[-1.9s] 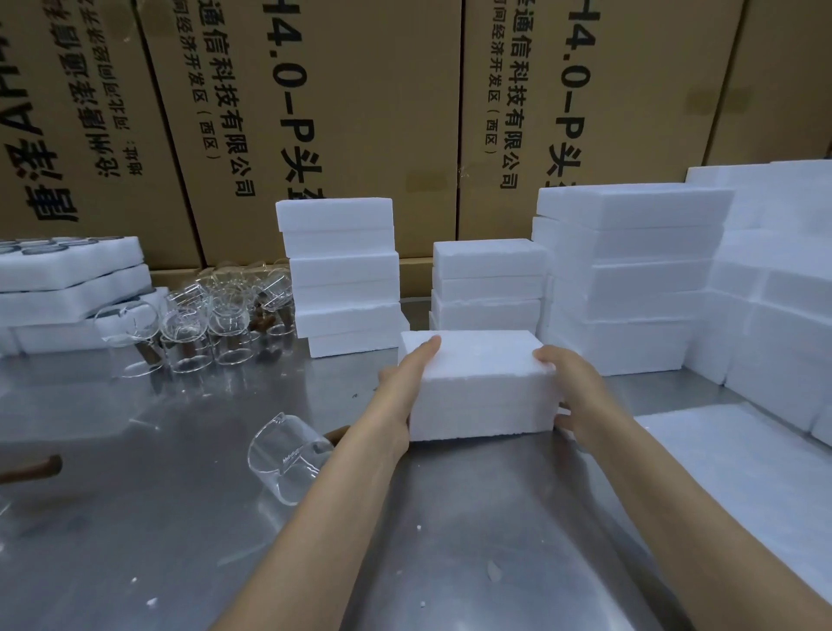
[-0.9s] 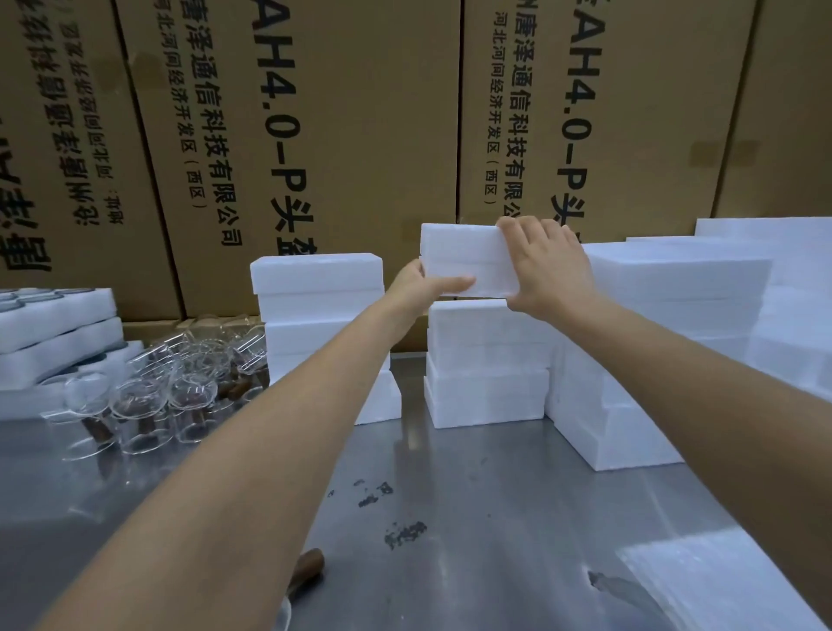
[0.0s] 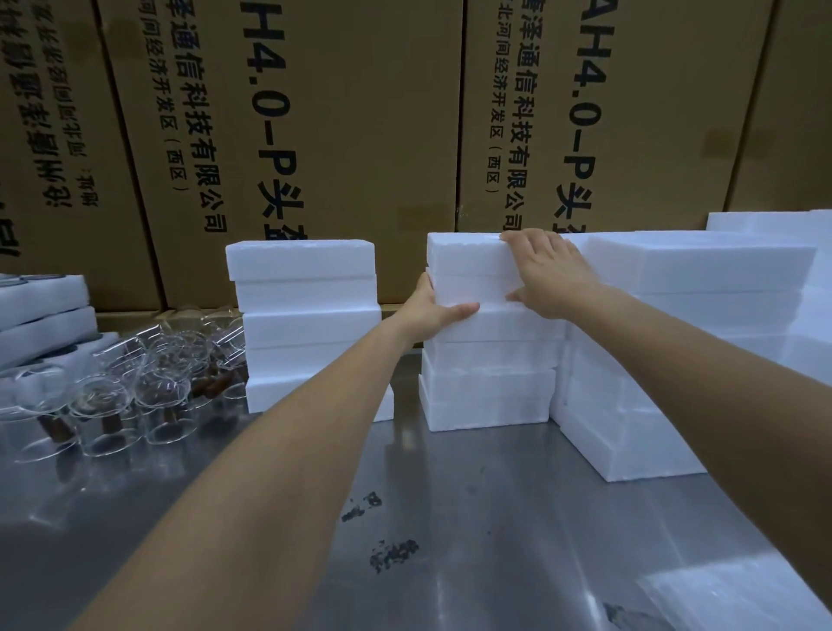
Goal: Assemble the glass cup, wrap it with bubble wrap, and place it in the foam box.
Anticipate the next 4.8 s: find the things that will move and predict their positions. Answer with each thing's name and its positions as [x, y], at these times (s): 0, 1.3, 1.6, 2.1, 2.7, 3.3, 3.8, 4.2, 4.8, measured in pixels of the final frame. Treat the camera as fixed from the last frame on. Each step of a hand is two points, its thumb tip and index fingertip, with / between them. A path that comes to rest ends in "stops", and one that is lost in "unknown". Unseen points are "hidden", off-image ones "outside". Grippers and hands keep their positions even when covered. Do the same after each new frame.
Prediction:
glass cup with wooden handle: outside outside outside outside [369, 608] outside outside outside outside
left hand: [476, 303]/[446, 276] [345, 589]/[289, 495] [283, 580]/[271, 553] [448, 597]/[424, 508] [444, 607]/[366, 472] outside/[407, 485] [460, 594]/[404, 547] [392, 539]/[405, 544] outside/[444, 548]
right hand: [506, 288]/[506, 228] [461, 504]/[470, 465] [465, 561]/[461, 529] [431, 522]/[398, 599] [482, 548]/[455, 541] [502, 521]/[485, 606] [487, 531]/[465, 622] [497, 527]/[495, 614] [531, 535]/[519, 618]

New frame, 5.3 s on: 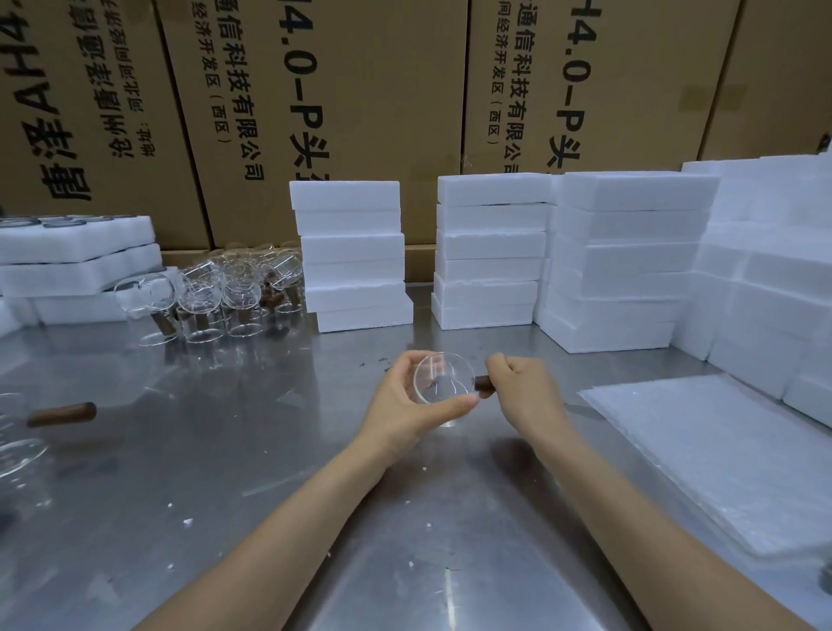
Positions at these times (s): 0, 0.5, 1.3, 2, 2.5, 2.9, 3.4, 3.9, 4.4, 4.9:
glass cup with wooden handle: [445, 384] [449, 372] [447, 366] [454, 364] [471, 358] [458, 373] [450, 367] [447, 366] [445, 364] [433, 355]
left hand: [480, 406]/[444, 362] [477, 389]/[446, 333] [417, 332]/[440, 339] [490, 385]/[449, 325] [450, 351]/[458, 318] [446, 337]/[447, 349] [470, 355]/[460, 340] [467, 368]/[443, 333] [483, 386]/[459, 326] [474, 380]/[414, 315]
right hand: [497, 358]/[478, 390] [502, 361]/[487, 384] [478, 365]/[473, 407] [491, 365]/[497, 405] [481, 366]/[492, 395] [488, 357]/[493, 407] [487, 325]/[497, 367] [485, 344]/[492, 390] [474, 379]/[494, 393] [480, 332]/[462, 346]

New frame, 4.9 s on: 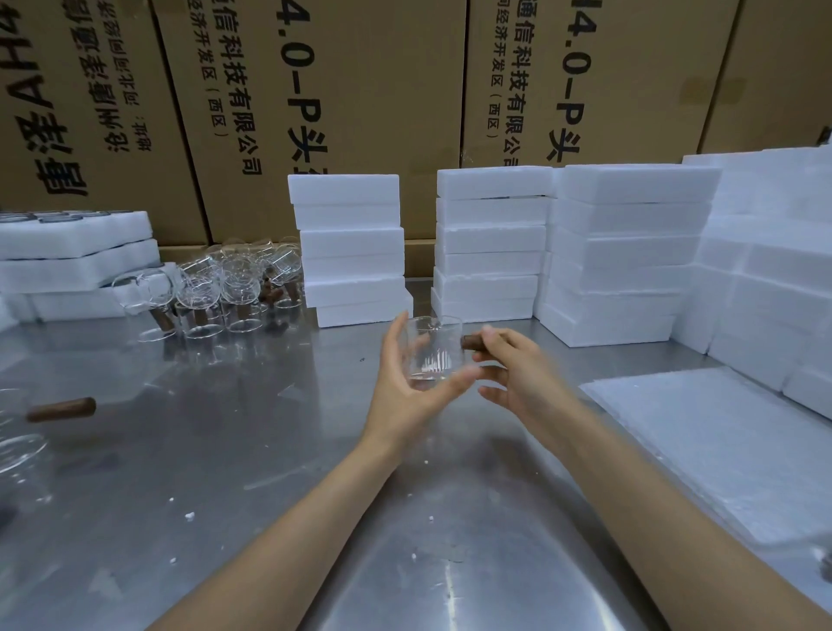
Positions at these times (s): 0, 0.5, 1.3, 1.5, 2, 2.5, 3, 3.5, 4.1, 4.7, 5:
glass cup with wooden handle: [434, 349] [447, 350] [448, 336] [441, 342] [474, 335] [447, 339] [445, 336] [457, 350] [478, 377] [480, 394] [480, 394]
bubble wrap sheet: [716, 442] [716, 442] [716, 442] [716, 442] [716, 442] [716, 442] [716, 442] [716, 442] [716, 442] [716, 442] [736, 440]
left hand: [475, 373]/[415, 309] [471, 373]/[435, 307] [471, 369]/[428, 298] [452, 362]/[427, 302] [479, 373]/[415, 291] [451, 359]/[426, 304] [477, 374]/[414, 297] [462, 372]/[441, 317] [484, 394]/[442, 333] [485, 385]/[437, 326] [478, 370]/[439, 321]
right hand: [481, 326]/[463, 339] [491, 324]/[472, 338] [462, 333]/[435, 344] [452, 332]/[444, 333] [478, 323]/[458, 343] [443, 344]/[464, 328] [457, 334]/[477, 335] [500, 311]/[485, 334] [524, 360]/[503, 369] [582, 368]/[598, 352] [634, 391]/[638, 382]

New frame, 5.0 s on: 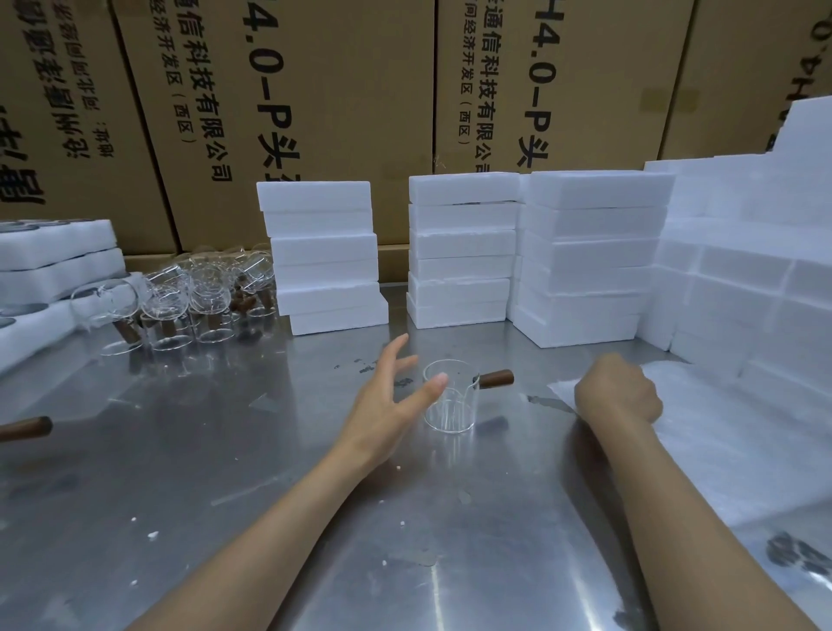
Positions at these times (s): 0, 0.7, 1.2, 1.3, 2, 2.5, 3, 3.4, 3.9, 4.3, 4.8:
glass cup with wooden handle: [451, 396] [451, 396] [451, 396] [451, 396] [451, 396] [451, 396] [460, 385] [490, 354] [459, 356] [412, 360] hidden
bubble wrap sheet: [689, 433] [533, 331] [479, 358] [467, 336] [405, 376] [408, 370] [363, 369] [363, 369] [373, 370] [406, 366] [398, 359]
left hand: [447, 374]/[411, 327] [497, 416]/[467, 334] [437, 347]/[442, 359] [407, 332]/[407, 355] [346, 340]/[309, 321] [396, 371]/[418, 361] [398, 376]/[391, 403] [410, 402]/[414, 405] [393, 369]/[400, 369] [389, 339]/[395, 334] [498, 388]/[511, 367]
right hand: [600, 389]/[604, 381] [609, 239]/[597, 277] [581, 264]/[553, 299] [573, 267]/[534, 295] [468, 329]/[466, 323] [504, 330]/[488, 325] [491, 339]/[479, 367] [531, 332]/[517, 345] [491, 324]/[493, 344] [439, 345]/[433, 354] unknown

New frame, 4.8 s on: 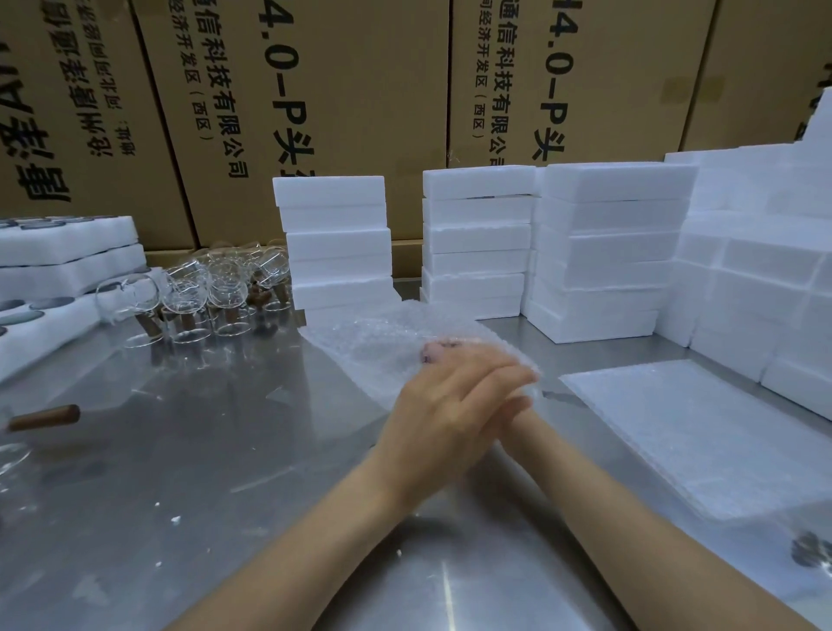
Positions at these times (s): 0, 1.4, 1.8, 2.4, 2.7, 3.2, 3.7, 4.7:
glass cup with wooden handle: hidden hidden [431, 366] [379, 362] [437, 390] [446, 395] [435, 400] [436, 396]
bubble wrap sheet: [416, 349] hidden [470, 363] [402, 309] [461, 350] [450, 365] [431, 370] [438, 392]

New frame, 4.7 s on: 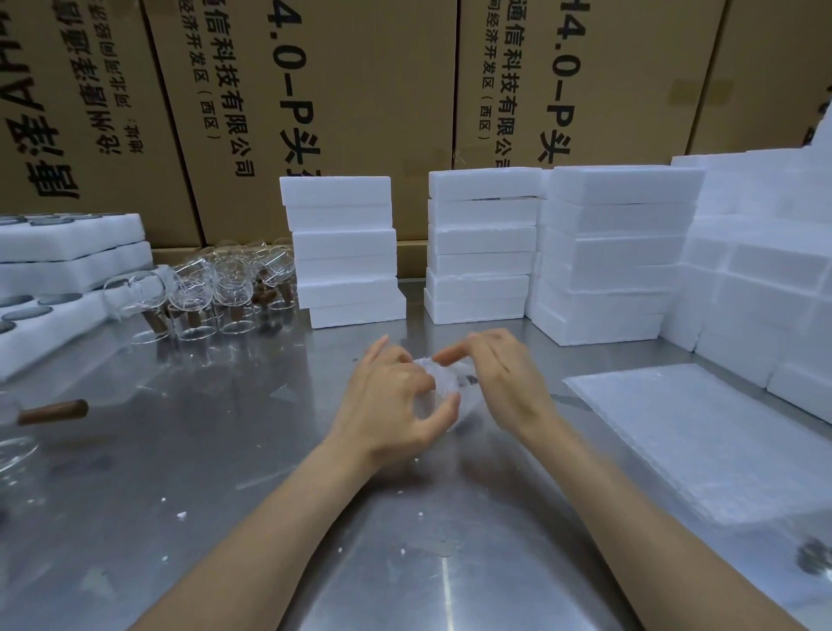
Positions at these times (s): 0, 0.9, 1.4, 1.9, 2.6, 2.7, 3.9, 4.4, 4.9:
glass cup with wooden handle: [439, 397] [434, 412] [434, 412] [434, 412] [434, 412] [434, 412] [428, 408] [440, 336] [397, 349]
bubble wrap sheet: [442, 393] [441, 406] [441, 406] [441, 406] [441, 406] [441, 406] [435, 406] [445, 335] [401, 348]
white foam box lid: [335, 191] [335, 191] [335, 191] [342, 179] [425, 292] [430, 309] [305, 279] [339, 274] [354, 274]
white foam box base: [338, 219] [338, 219] [338, 219] [344, 206] [422, 325] [427, 345] [415, 353] stops
left hand: [452, 389]/[421, 410] [318, 290]/[339, 286] [264, 174]/[258, 187] [288, 166]/[306, 188] [354, 309]/[354, 297] [359, 330]/[362, 320] [267, 309]/[313, 305] [303, 302]/[337, 301] [319, 298]/[340, 297]
right hand: [472, 337]/[429, 354] [433, 266]/[421, 306] [404, 177]/[389, 189] [398, 177]/[387, 193] [482, 306]/[478, 308] [489, 325]/[486, 320] [443, 366]/[451, 370] [459, 309]/[463, 316] [414, 320]/[419, 340]

